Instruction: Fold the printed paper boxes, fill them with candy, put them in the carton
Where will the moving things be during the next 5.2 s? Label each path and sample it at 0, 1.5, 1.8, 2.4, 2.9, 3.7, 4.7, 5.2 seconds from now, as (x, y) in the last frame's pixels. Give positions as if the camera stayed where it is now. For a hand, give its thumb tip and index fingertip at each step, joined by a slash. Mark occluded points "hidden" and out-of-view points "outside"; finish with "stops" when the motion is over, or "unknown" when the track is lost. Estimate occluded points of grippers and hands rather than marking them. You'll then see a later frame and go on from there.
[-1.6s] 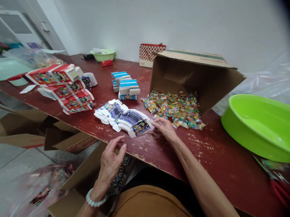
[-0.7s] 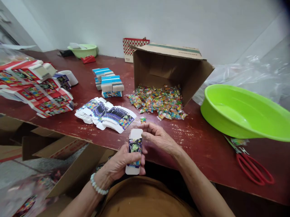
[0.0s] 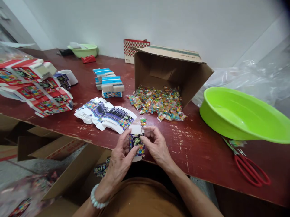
purple printed paper box: (137, 143) (132, 156) (131, 156) (129, 175) (113, 169) (125, 163) (116, 167) hidden
small colorful candy packet: (143, 121) (143, 121) (143, 121) (143, 119) (133, 138) hidden hidden hidden
right hand: (141, 137)/(143, 130) (137, 142)/(137, 146) (133, 142)/(136, 146) (142, 123)/(142, 115) (136, 132)/(138, 131) (129, 151)/(130, 149) (128, 144)/(128, 142) (128, 120)/(135, 116)

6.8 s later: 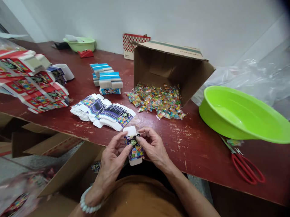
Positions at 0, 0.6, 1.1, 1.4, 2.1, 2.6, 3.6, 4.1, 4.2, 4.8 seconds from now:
purple printed paper box: (134, 146) (130, 154) (130, 153) (129, 153) (109, 185) (126, 161) (131, 154) (129, 157) stops
small colorful candy packet: hidden hidden hidden hidden (156, 119) (131, 143) hidden hidden hidden hidden
left hand: (133, 145)/(128, 134) (130, 141)/(131, 137) (129, 138)/(138, 145) (131, 138)/(135, 134) (112, 186)/(114, 177) (132, 157)/(132, 145) (134, 157)/(138, 141) (132, 142)/(133, 136) stops
right hand: (137, 139)/(138, 133) (136, 139)/(137, 140) (133, 138)/(134, 139) (136, 144)/(133, 147) (156, 118)/(157, 118) (134, 142)/(134, 141) (134, 148)/(135, 149) (134, 145)/(133, 139) (133, 146)/(132, 142) (133, 146)/(132, 143)

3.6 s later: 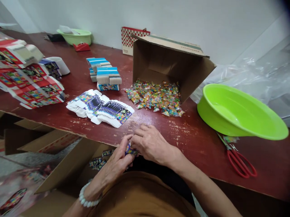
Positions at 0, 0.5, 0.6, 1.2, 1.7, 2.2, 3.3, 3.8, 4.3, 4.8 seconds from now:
purple printed paper box: (130, 151) (128, 154) (129, 154) (128, 154) (128, 156) (128, 153) (131, 156) (129, 156) (128, 153) (106, 161)
left hand: (133, 154)/(136, 138) (131, 139)/(132, 132) (132, 140)/(131, 133) (130, 141)/(131, 132) (128, 134)/(135, 132) (127, 133)/(136, 135) (131, 140)/(136, 134) (131, 139)/(137, 135) (128, 138)/(131, 133) (110, 147)/(110, 140)
right hand: (133, 144)/(133, 146) (133, 142)/(132, 136) (132, 143)/(131, 139) (132, 142)/(131, 139) (131, 145)/(131, 145) (130, 143)/(128, 138) (130, 144)/(135, 145) (130, 144)/(133, 147) (124, 169)/(126, 139) (114, 160)/(114, 129)

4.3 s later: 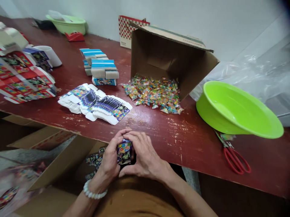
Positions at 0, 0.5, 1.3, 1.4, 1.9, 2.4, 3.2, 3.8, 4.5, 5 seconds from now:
purple printed paper box: (125, 152) (101, 161) hidden hidden hidden hidden hidden hidden hidden hidden
purple printed paper box: (121, 112) (121, 112) (124, 133) (123, 143) (126, 146) (132, 140) (129, 151) (133, 149) (134, 149) (125, 165)
left hand: (124, 136)/(129, 131) (106, 145)/(106, 138) (103, 132)/(105, 125) (115, 136)/(124, 135) (137, 144)/(136, 148) (134, 141)/(124, 126) (130, 134)/(137, 142) (132, 136)/(138, 132) (137, 136)/(138, 128) (129, 161)/(125, 150)
right hand: (120, 169)/(123, 138) (110, 159)/(110, 127) (134, 118)/(137, 119) (135, 124)/(137, 124) (131, 142)/(131, 130) (134, 133)/(139, 125) (135, 136)/(135, 137) (138, 135)/(138, 137) (140, 139)/(137, 141) (166, 112)/(166, 106)

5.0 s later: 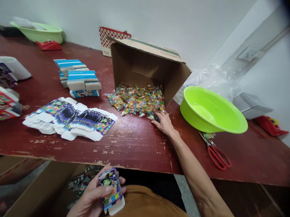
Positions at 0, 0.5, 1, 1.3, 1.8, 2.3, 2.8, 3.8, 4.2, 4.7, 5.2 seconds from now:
purple printed paper box: (111, 190) (90, 197) (114, 179) (115, 176) (112, 182) (111, 181) (98, 185) hidden hidden hidden hidden
purple printed paper box: (105, 125) (105, 125) (105, 125) (105, 125) (105, 125) (105, 125) (105, 125) (106, 172) (107, 170) (115, 158) (113, 171)
small colorful candy packet: (156, 118) (139, 145) (124, 162) (120, 166) hidden hidden hidden hidden hidden hidden hidden
left hand: (115, 184)/(112, 170) (95, 191)/(100, 173) (117, 181)/(122, 168) (121, 177)/(124, 163) (116, 161)/(121, 163) (107, 154)/(125, 152) (98, 167)/(106, 158) (98, 171)/(114, 165) (117, 169)/(117, 170) (118, 161)/(103, 143) (112, 156)/(109, 151)
right hand: (153, 120)/(153, 114) (141, 139)/(139, 137) (131, 158)/(123, 146) (127, 166)/(115, 155) (117, 168)/(118, 161) (114, 163)/(116, 166) (108, 161)/(108, 155) (112, 148)/(115, 145) (111, 164)/(110, 149) (120, 149)/(123, 140) (114, 156)/(119, 146)

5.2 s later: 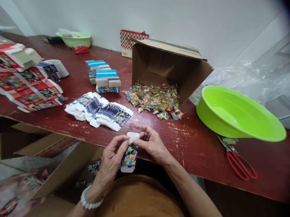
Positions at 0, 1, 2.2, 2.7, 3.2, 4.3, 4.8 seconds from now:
purple printed paper box: (130, 155) (130, 156) (121, 163) (126, 159) (125, 162) hidden hidden
purple printed paper box: (122, 118) (122, 118) (122, 118) (122, 118) (122, 118) (122, 119) (122, 150)
left hand: (130, 141)/(127, 138) (129, 137)/(137, 136) (128, 161)/(130, 153) (126, 141)/(135, 142) (123, 137)/(133, 136) (101, 151)/(99, 144) (123, 154)/(134, 149)
right hand: (133, 142)/(135, 135) (133, 143)/(134, 146) (142, 132)/(144, 132) (138, 140)/(136, 134) (131, 150)/(130, 153) (125, 118)/(130, 113) (131, 131)/(134, 130)

